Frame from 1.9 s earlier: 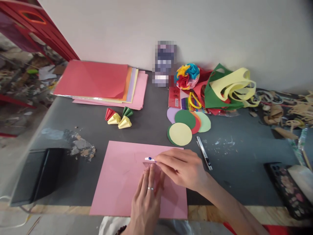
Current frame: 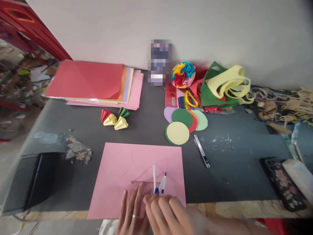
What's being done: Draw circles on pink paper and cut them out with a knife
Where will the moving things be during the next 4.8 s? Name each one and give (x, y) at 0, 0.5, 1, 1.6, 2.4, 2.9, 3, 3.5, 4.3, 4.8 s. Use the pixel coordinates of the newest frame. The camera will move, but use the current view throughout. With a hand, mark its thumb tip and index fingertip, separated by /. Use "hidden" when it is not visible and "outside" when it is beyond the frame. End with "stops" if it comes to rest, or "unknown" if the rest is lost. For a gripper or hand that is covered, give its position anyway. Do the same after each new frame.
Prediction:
pink paper sheet: (139, 179) (139, 179) (139, 179) (147, 170) (153, 168) (157, 166) (158, 166) (159, 163) stops
white and blue drawing compass: (158, 183) (159, 167) (159, 151) (204, 194) (186, 186) (186, 175) (189, 179) (185, 173) (173, 170) (171, 169)
clear plastic set square: (146, 187) (136, 189) (144, 187) (153, 173) (141, 184) (147, 181) (148, 181) stops
left hand: (148, 215)/(150, 196) (147, 209)/(151, 202) (148, 202)/(153, 190) (149, 196)/(160, 180) (139, 207)/(149, 190) (143, 204)/(155, 187) (144, 204)/(155, 186) (144, 203)/(157, 183) (145, 199)/(155, 184) (145, 198)/(156, 183)
right hand: (148, 198)/(155, 196) (134, 166)/(144, 181) (154, 153)/(172, 167) (212, 175)/(206, 186) (185, 162)/(177, 165) (197, 159)/(190, 170) (201, 159)/(197, 174) (186, 162)/(180, 159) (173, 163)/(171, 164) (170, 164)/(171, 161)

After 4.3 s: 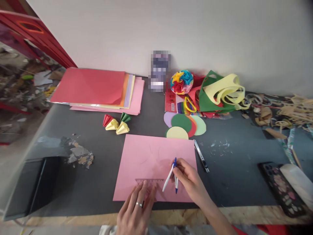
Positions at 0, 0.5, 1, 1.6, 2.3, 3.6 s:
white and blue drawing compass: (173, 174) (171, 173) (162, 167) stops
right hand: (173, 168)/(171, 169) (170, 168)/(171, 166) (160, 165)/(160, 161) (157, 163)/(159, 161) (158, 162)/(161, 157) (160, 165)/(158, 158)

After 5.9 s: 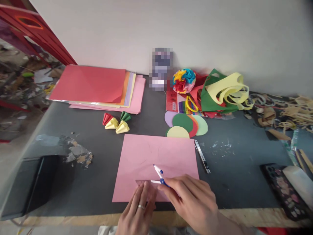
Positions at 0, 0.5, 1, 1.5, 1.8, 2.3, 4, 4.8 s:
pink paper sheet: (158, 167) (158, 167) (158, 167) (158, 167) (158, 167) (157, 168) (135, 168) (134, 169)
white and blue drawing compass: (159, 178) (152, 187) (145, 196) (141, 180) (150, 188) (196, 190) (194, 198) (182, 178)
clear plastic set square: (149, 185) (136, 188) (117, 181) (117, 182) (123, 181) (156, 179) (159, 190) (159, 190)
left hand: (148, 207)/(155, 194) (133, 216)/(142, 195) (113, 201)/(121, 187) (112, 200)/(121, 185) (120, 201)/(129, 186) (153, 201)/(163, 186) (151, 212)/(163, 200) (152, 208)/(163, 199)

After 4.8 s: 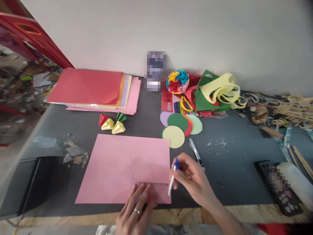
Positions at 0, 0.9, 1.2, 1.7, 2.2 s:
white and blue drawing compass: (174, 175) (163, 168) (162, 168) (164, 170) (158, 176)
left hand: (147, 206)/(157, 197) (150, 204)/(157, 197) (150, 205)/(157, 196) (149, 212)/(158, 193) (154, 209)/(157, 197)
right hand: (172, 171)/(173, 170) (159, 164)/(157, 160) (158, 165)/(156, 159) (164, 166)/(161, 159) (160, 182)/(150, 179)

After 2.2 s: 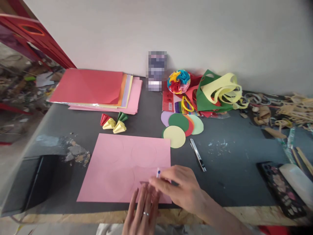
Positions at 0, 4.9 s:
white and blue drawing compass: (158, 175) (188, 174)
clear plastic set square: (152, 187) (120, 179)
left hand: (154, 209)/(157, 196) (114, 183)/(114, 173)
right hand: (161, 181)/(150, 179) (182, 171)/(178, 169)

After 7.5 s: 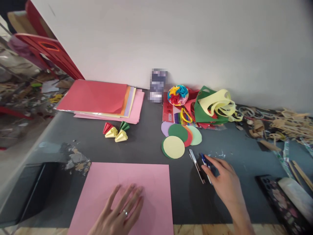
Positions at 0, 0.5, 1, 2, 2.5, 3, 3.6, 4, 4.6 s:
pink paper sheet: (125, 204) (138, 205) (127, 199) (134, 201) (129, 203) (133, 202) stops
silver and black utility knife: (197, 166) (198, 167) (200, 168) (176, 184) (181, 182) (170, 162) (165, 152) (164, 153) (167, 160)
left hand: (134, 214)/(146, 199) (146, 218)/(150, 197) (130, 196)/(132, 177) outside/(163, 225) (153, 207)/(158, 188) (160, 213)/(163, 184) (158, 198)/(158, 176) (149, 194)/(158, 176) (156, 193)/(156, 172)
right hand: (206, 165)/(207, 156) (197, 172)/(201, 164) (204, 174)/(208, 173) (181, 189)/(178, 185) (182, 181)/(182, 183) (163, 165)/(165, 166) (154, 160)/(155, 162) (154, 162)/(155, 164) (156, 163)/(156, 165)

